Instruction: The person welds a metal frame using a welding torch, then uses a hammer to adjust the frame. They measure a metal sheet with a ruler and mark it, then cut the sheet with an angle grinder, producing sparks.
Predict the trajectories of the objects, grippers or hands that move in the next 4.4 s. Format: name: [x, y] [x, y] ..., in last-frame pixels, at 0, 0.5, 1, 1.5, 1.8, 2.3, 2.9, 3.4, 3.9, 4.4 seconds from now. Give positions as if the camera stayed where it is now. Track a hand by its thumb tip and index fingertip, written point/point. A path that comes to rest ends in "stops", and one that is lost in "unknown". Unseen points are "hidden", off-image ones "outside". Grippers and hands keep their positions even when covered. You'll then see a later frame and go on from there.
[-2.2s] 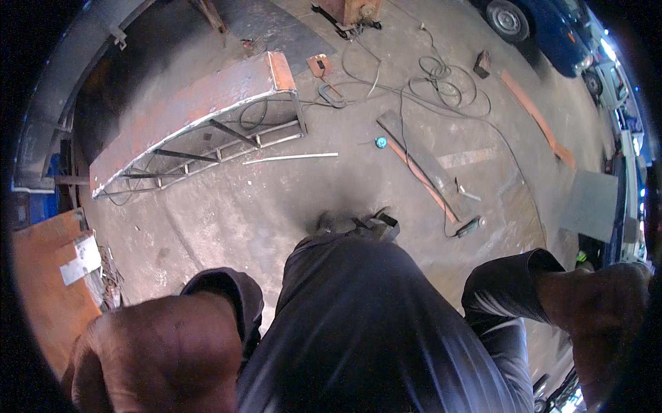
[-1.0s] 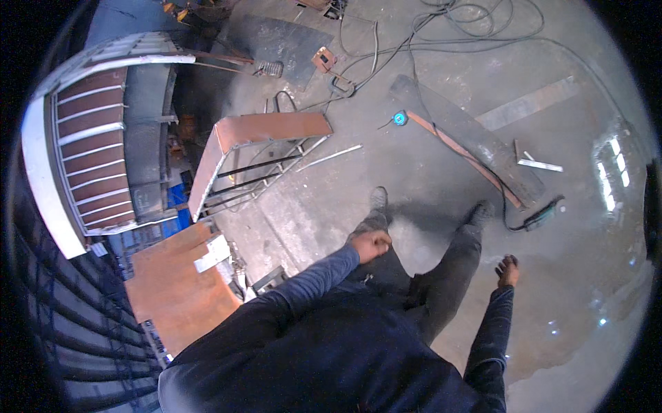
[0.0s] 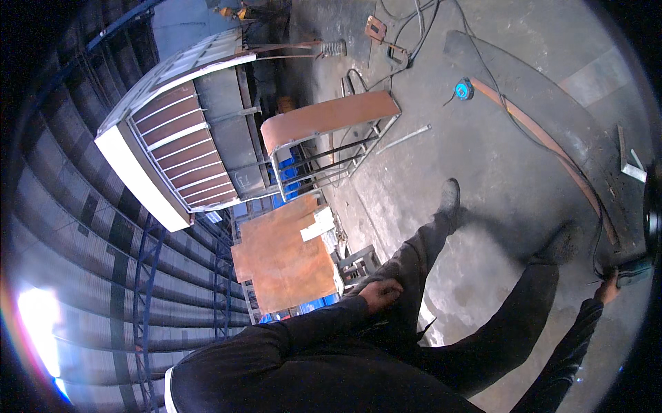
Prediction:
teal corded angle grinder: [633, 272] hidden [438, 397] [196, 242] [194, 212] [186, 188] [196, 171] [204, 176] [220, 173] [236, 179]
left hand: [395, 295]/[399, 291] [405, 293]/[410, 290] [418, 293]/[448, 263] [190, 254]/[202, 238] [182, 231]/[195, 205] [203, 216]/[222, 187] [209, 196]/[223, 182] [220, 195]/[232, 174] [234, 190]/[249, 173] [269, 137]/[267, 132]

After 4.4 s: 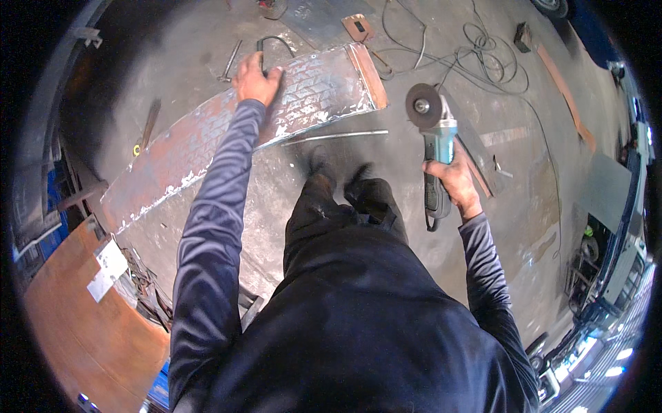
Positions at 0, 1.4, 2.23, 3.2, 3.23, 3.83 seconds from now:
teal corded angle grinder: [439, 151] [413, 158] [414, 154] [415, 153] [415, 152] [414, 143]
left hand: [277, 69]/[259, 55] [275, 71]/[264, 65] stops
right hand: [426, 164]/[434, 148] [403, 173]/[417, 159] [404, 170]/[419, 156] [405, 169]/[424, 154] [405, 169]/[425, 153] [404, 160]/[422, 144]

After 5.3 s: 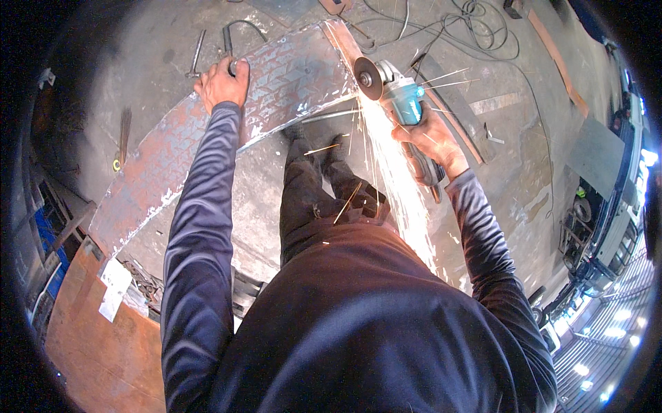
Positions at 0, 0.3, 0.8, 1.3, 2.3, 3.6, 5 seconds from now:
teal corded angle grinder: [408, 113] [407, 111] [407, 110] [407, 110] [409, 115] [408, 102] [410, 98]

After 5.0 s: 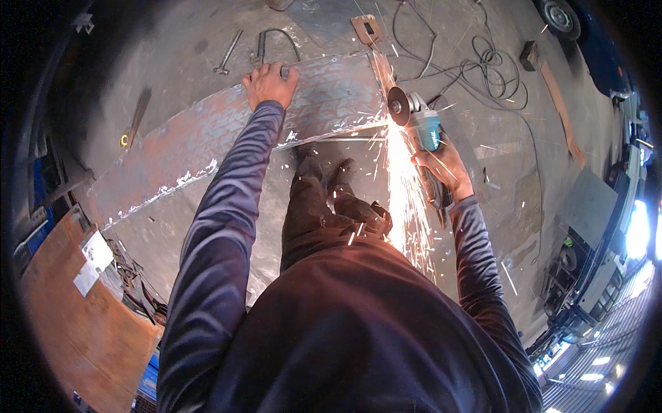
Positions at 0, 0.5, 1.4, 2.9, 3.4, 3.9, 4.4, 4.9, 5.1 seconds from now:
teal corded angle grinder: [428, 135] [428, 131] [427, 128] [426, 126] [428, 120] [427, 121] [425, 121] [424, 116] [426, 114]
right hand: [416, 157]/[427, 138] [415, 150]/[422, 133] [413, 150]/[425, 131] [415, 145]/[426, 128] [414, 143]/[420, 128] [418, 146]/[427, 123] [417, 135]/[417, 120] [411, 139]/[424, 126] [414, 137]/[427, 124]

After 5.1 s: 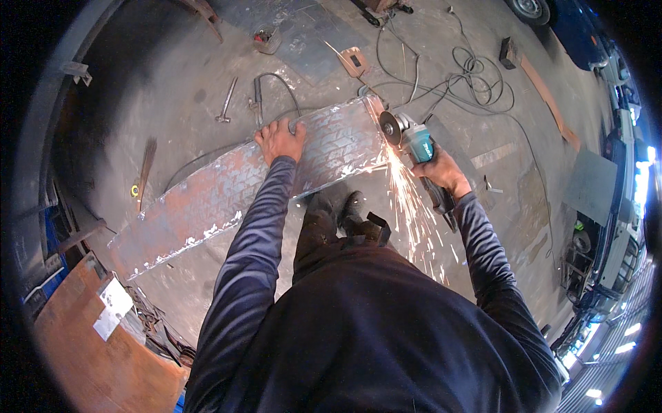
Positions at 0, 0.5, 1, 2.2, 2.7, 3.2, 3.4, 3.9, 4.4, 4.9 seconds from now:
teal corded angle grinder: [421, 147] [420, 145] [419, 145] [416, 137] [416, 139] [416, 140] [417, 137] stops
right hand: [414, 170]/[424, 155] [414, 168]/[419, 151] [412, 167]/[420, 149] [410, 161]/[419, 140] [410, 163]/[418, 146] [411, 163]/[417, 144] [410, 160]/[414, 146] [410, 160]/[415, 145] [411, 161]/[412, 145] [409, 159]/[416, 142]

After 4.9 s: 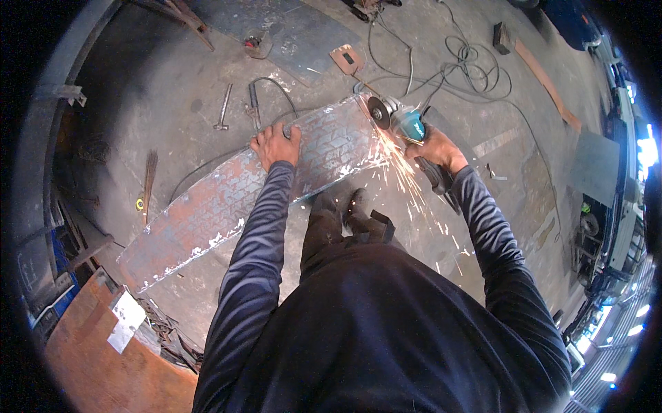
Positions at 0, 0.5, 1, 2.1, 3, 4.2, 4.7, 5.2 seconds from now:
teal corded angle grinder: [413, 128] [412, 123] [413, 124] [410, 125] [405, 114] [408, 111] stops
right hand: [408, 153]/[414, 136] [407, 149]/[414, 132] [409, 150]/[413, 134] [406, 148]/[410, 134] [403, 142]/[411, 124] [406, 136]/[410, 121] [410, 137]/[415, 125] [405, 132]/[410, 120]

